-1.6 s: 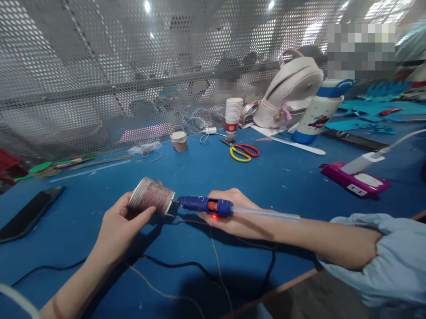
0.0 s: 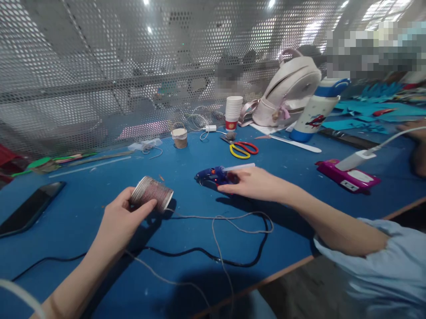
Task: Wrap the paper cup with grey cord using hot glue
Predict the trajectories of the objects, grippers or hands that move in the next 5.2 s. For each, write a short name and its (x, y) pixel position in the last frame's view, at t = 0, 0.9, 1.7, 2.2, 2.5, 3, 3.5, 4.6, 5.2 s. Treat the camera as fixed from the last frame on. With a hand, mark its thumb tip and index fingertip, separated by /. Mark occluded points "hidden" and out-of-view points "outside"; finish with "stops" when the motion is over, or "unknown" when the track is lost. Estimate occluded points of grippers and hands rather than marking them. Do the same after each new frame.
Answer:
grey cord: (215, 236) (215, 236) (215, 236) (215, 236) (216, 240) (216, 238) (216, 239) (218, 246) (219, 247)
left hand: (157, 199)/(149, 198) (155, 201)/(148, 199) (159, 202)/(152, 201) (153, 199)/(146, 198) (152, 198)/(145, 197) (154, 200)/(147, 200) (154, 202)/(147, 203) (157, 201)/(151, 200) (159, 205)/(156, 203)
right hand: (220, 188)/(233, 189) (190, 184)/(194, 189) (176, 160)/(162, 155) (174, 194)/(175, 203) (167, 215)/(167, 211) (178, 183)/(183, 194) (172, 208)/(175, 206) (173, 211)/(172, 217) (175, 206)/(175, 214)

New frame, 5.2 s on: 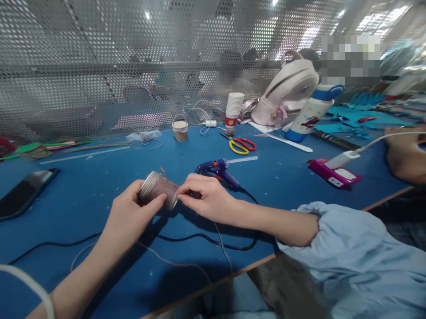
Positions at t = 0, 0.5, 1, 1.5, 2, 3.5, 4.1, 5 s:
left hand: (163, 194)/(159, 192) (166, 193)/(162, 192) (167, 194)/(163, 193) (167, 192)/(161, 192) (165, 193)/(161, 191) (164, 194)/(158, 193) (162, 197)/(155, 193) (163, 203)/(157, 204)
right hand: (179, 194)/(179, 202) (175, 203)/(177, 211) (177, 198)/(178, 207) (180, 192)/(180, 198) (180, 192)/(181, 197) (180, 188)/(182, 193) (181, 188)/(181, 193) (189, 198)/(181, 198)

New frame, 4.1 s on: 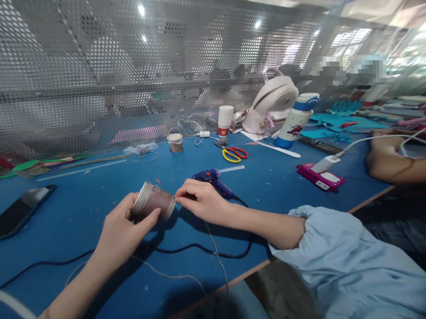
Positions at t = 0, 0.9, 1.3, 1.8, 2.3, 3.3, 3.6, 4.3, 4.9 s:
cord-wrapped paper cup: (154, 201) (157, 204) (156, 200) (156, 196) (149, 197) (145, 194) (148, 193) stops
blue hot glue gun: (211, 176) (211, 176) (211, 176) (211, 176) (211, 176) (204, 194) (201, 197) (199, 201) (198, 204)
grey cord: (211, 237) (214, 244) (212, 247) (212, 246) (214, 238) stops
left hand: (157, 208)/(151, 205) (158, 214)/(153, 215) unknown
right hand: (175, 199)/(176, 204) (184, 208)/(176, 208) (181, 212)/(174, 214) (179, 210)/(175, 216) (177, 224)/(177, 218) (197, 205)/(205, 207) (195, 207)/(203, 210) (193, 211)/(202, 214) (194, 216)/(196, 215)

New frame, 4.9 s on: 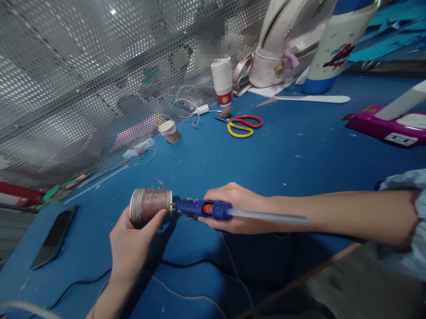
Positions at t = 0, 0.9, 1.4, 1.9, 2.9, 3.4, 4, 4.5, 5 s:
blue hot glue gun: (202, 209) (204, 216) (204, 217) (204, 216) (208, 210) (208, 206) (207, 213) (208, 202) (209, 198)
left hand: (163, 207)/(153, 203) (163, 208)/(152, 203) (163, 209)/(151, 204) (163, 208)/(151, 204) (161, 212)/(150, 209) (163, 215)/(150, 209) (163, 213)/(153, 206) (163, 215)/(152, 210) (162, 218)/(150, 211)
right hand: (202, 222)/(205, 218) (206, 227)/(209, 220) (208, 225)/(211, 220) (207, 225)/(211, 219) (207, 221)/(211, 216) (204, 220)/(212, 217) (206, 224)/(213, 220) (203, 215)/(214, 214) (203, 212)/(219, 214)

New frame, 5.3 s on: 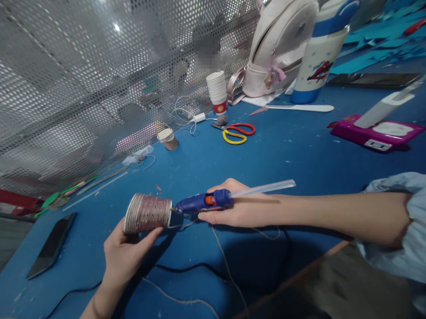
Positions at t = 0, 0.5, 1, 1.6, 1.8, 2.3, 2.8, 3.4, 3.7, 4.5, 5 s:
blue hot glue gun: (204, 202) (204, 195) (203, 213) (203, 211) (204, 211) (204, 214) (203, 211) (208, 195) (205, 168) (208, 169) (208, 169)
grey cord: (220, 245) (220, 245) (220, 245) (220, 245) (220, 245) (220, 245) (220, 245) (220, 245) (220, 245) (220, 245) (222, 273)
right hand: (199, 216)/(215, 216) (199, 215)/(220, 216) (199, 227)/(214, 226) (198, 226)/(214, 226) (198, 225)/(213, 225) (200, 228)/(214, 227) (199, 226)/(212, 227) (200, 208)/(214, 210) (200, 176)/(210, 177) (182, 234)/(179, 219) (179, 224)/(179, 229)

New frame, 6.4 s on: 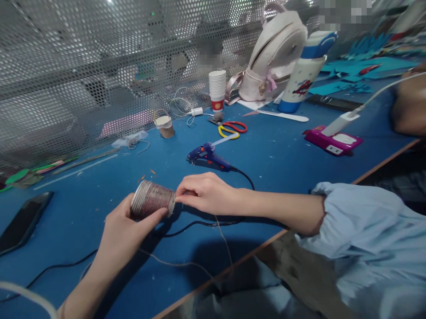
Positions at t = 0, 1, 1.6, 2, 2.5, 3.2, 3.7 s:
left hand: (164, 206)/(155, 201) (163, 210)/(155, 202) (163, 211)/(155, 204) (154, 205)/(151, 205) (154, 206)/(154, 205) (155, 203)/(145, 205) (157, 202)/(145, 204)
right hand: (177, 197)/(178, 202) (179, 197)/(181, 200) (179, 197)/(181, 200) (179, 197)/(182, 198) (188, 198)/(183, 200) (186, 204)/(182, 209) (182, 212)/(179, 215)

